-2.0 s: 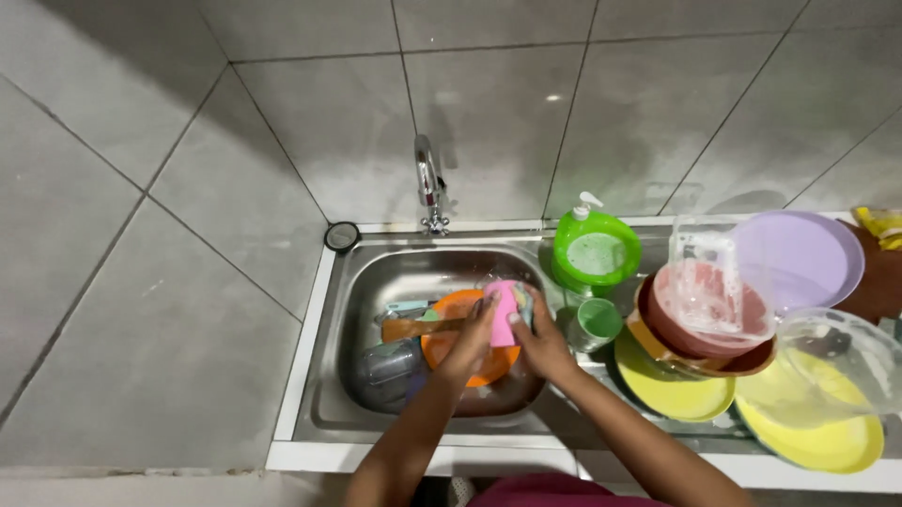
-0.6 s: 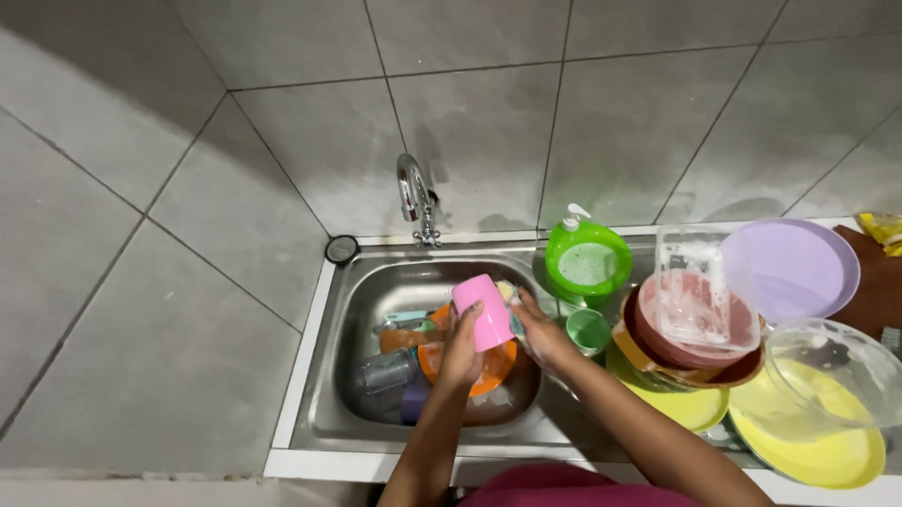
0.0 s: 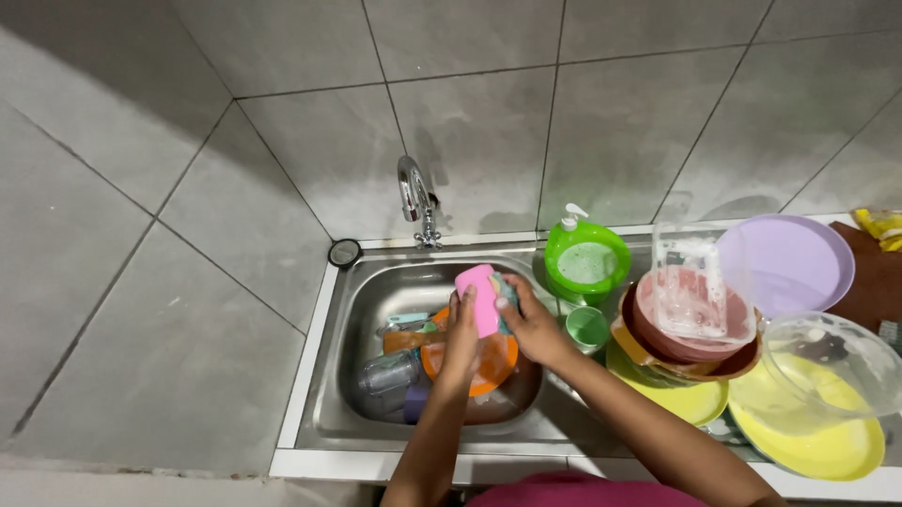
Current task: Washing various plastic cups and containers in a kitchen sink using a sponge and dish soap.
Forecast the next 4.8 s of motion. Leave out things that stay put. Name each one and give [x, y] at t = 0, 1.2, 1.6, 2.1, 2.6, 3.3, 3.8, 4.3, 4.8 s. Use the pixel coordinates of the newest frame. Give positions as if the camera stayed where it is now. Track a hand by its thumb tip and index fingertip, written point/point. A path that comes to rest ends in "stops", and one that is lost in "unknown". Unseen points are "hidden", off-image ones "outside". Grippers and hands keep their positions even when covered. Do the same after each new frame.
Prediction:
pink plastic cup: [479, 299] [487, 303] [489, 299] [483, 279] [487, 315] [448, 302] [462, 303] [460, 313] [473, 321]
yellow and green sponge: [506, 296] [491, 293] [509, 275] [505, 256] [488, 267] [471, 283] [485, 279] [489, 285] [482, 271]
left hand: [468, 290]/[474, 281] [480, 288]/[493, 282] [477, 288]/[486, 277] [469, 267]/[474, 257] [476, 308]/[479, 295] [440, 293]/[447, 279] [449, 289]/[461, 279] [446, 298]/[455, 283] [468, 300]/[469, 292]
right hand: [499, 305]/[505, 278] [491, 306]/[485, 274] [517, 284]/[519, 267] [507, 270]/[510, 246] [498, 274]/[490, 255] [470, 300]/[470, 275] [487, 307]/[483, 288] [493, 318]/[483, 295] [483, 280]/[487, 263]

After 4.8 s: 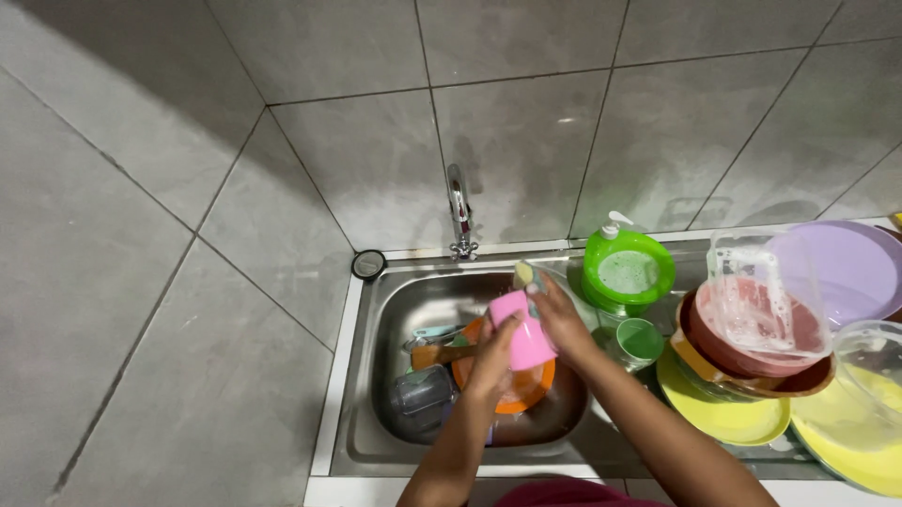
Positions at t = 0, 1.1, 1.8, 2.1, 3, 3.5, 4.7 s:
pink plastic cup: [523, 331] [519, 322] [506, 318] [503, 309] [499, 307] [519, 320] [506, 296]
yellow and green sponge: [528, 279] [535, 286] [529, 300] [540, 299] [555, 303] [532, 307] [529, 317]
left hand: [520, 309]/[515, 300] [531, 319]/[510, 291] [490, 303]/[509, 298] [495, 301]/[486, 293] [489, 298]/[500, 291] [551, 348]/[528, 294] [496, 297]/[482, 286]
right hand: [532, 288]/[531, 271] [543, 298]/[532, 289] [535, 317]/[534, 293] [528, 312]/[527, 293] [559, 317]/[550, 304] [517, 323]/[513, 285] [520, 336]/[520, 289]

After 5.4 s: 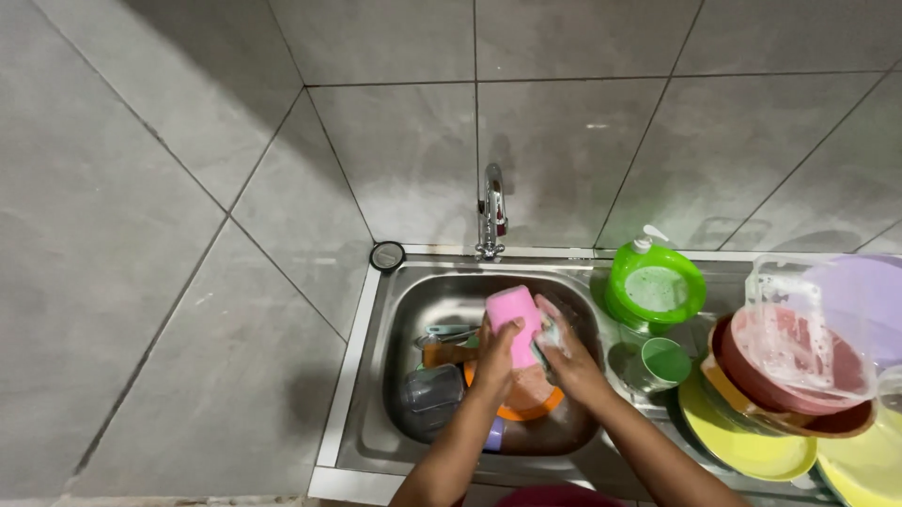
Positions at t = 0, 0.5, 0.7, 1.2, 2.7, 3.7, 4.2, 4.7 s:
pink plastic cup: [516, 325] [535, 335] [543, 328] [563, 338] [672, 346] stops
yellow and green sponge: [547, 331] [567, 330] [574, 330] [601, 328] [727, 284] [639, 284] [632, 270] [565, 273]
clear drinking glass: hidden hidden hidden hidden [603, 313] [556, 306] [539, 302] [540, 306]
left hand: [520, 323]/[512, 304] [532, 331]/[528, 302] [527, 324]/[524, 305] [583, 357]/[559, 318] [680, 331]/[669, 327] [571, 330]/[543, 281] [556, 313]/[532, 285] [520, 302]/[539, 298]
right hand: [540, 342]/[540, 302] [565, 336]/[545, 330] [563, 341]/[574, 309] [598, 333]/[592, 313] [722, 288]/[722, 260] [638, 303]/[643, 279] [622, 286]/[636, 258] [569, 288]/[575, 259]

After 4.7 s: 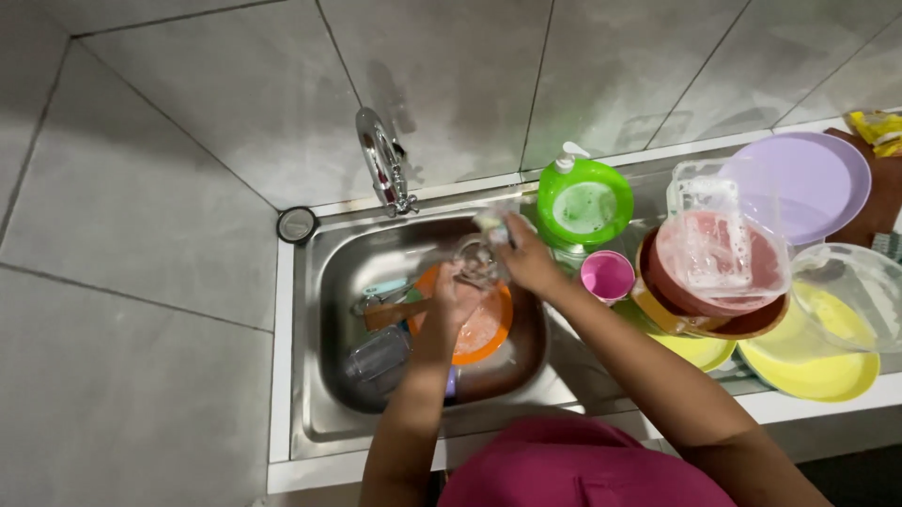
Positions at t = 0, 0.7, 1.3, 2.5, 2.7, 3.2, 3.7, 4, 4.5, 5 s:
yellow and green sponge: [493, 225] [532, 245] [530, 253] [504, 287] [517, 277] [531, 211] [512, 255] [523, 246] [487, 275] [501, 245]
clear drinking glass: [476, 262] [504, 273] [515, 283] [513, 282] [514, 279] [499, 279] [486, 288] [501, 294] [460, 277] [494, 301]
left hand: [455, 262]/[475, 252] [457, 277]/[493, 246] [476, 281]/[482, 259] [476, 251]/[484, 242] [489, 266]/[499, 261] [492, 297]/[505, 276] [465, 290]/[494, 275] [483, 293]/[515, 284] [454, 274]/[472, 268] [483, 290]/[515, 290]
right hand: [500, 241]/[501, 208] [543, 247]/[534, 228] [528, 260]/[521, 255] [520, 318]/[514, 288] [520, 302]/[515, 279] [542, 210]/[545, 192] [511, 267]/[506, 231] [511, 242]/[513, 239] [483, 300]/[466, 278] [489, 242]/[494, 236]

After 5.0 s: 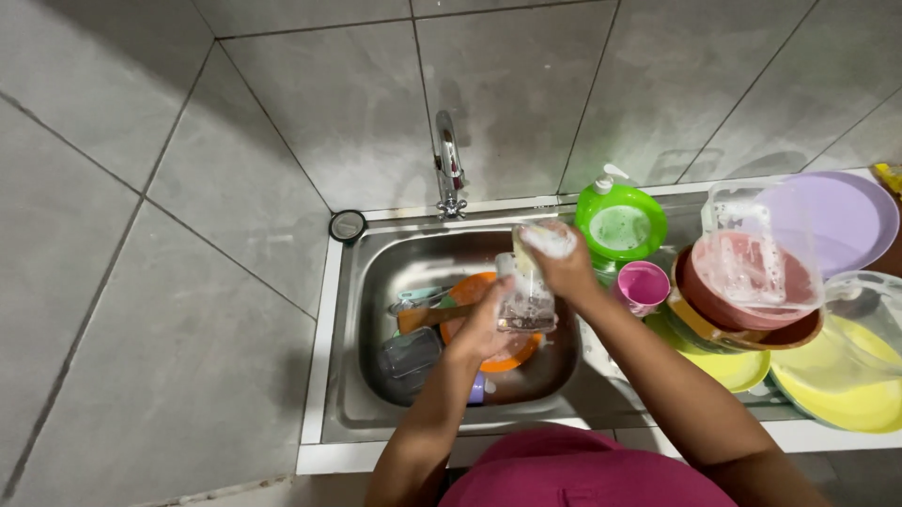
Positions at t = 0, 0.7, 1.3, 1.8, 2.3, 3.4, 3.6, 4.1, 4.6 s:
yellow and green sponge: [533, 245] [511, 279] [535, 259] [525, 251] [533, 259] [517, 309] [515, 297] [540, 301] [586, 341]
clear drinking glass: [524, 293] [480, 267] [519, 296] [505, 284] [505, 292] [525, 292] [526, 292] [543, 301] [586, 338]
left hand: [514, 283]/[542, 289] [469, 267]/[492, 261] [507, 284]/[534, 288] [497, 282]/[516, 281] [489, 291]/[522, 286] [529, 334]/[507, 267] [524, 332]/[505, 262] [542, 343]/[533, 272] [594, 367]/[582, 315]
right hand: [522, 241]/[527, 237] [507, 292]/[506, 256] [529, 254]/[528, 248] [528, 262]/[519, 249] [533, 270]/[522, 252] [512, 290]/[508, 290] [520, 310]/[511, 296] [531, 321]/[530, 306] [575, 363]/[577, 342]

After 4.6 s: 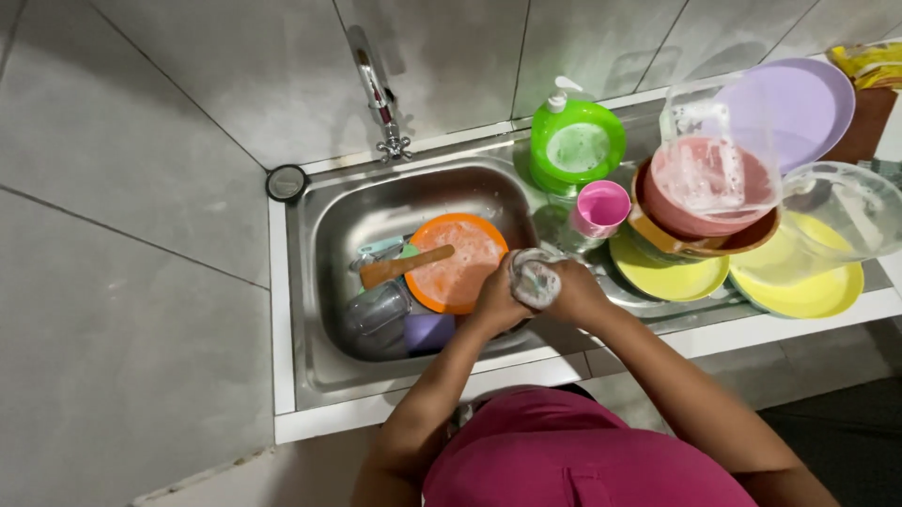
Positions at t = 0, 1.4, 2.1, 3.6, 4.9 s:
yellow and green sponge: [537, 279] [552, 172] [561, 137] [445, 235] [446, 159]
clear drinking glass: [533, 279] [588, 291] stops
orange plastic plate: [457, 262] [458, 264] [458, 256] [405, 208] [455, 228]
left hand: [546, 304]/[530, 253] [436, 282]/[399, 272] [426, 272]/[397, 262] [404, 265]/[405, 253] [434, 270]/[422, 243]
right hand: [528, 302]/[529, 281] [541, 177]/[544, 157] [551, 145]/[562, 127] [445, 256]/[422, 243] [443, 174]/[424, 152]

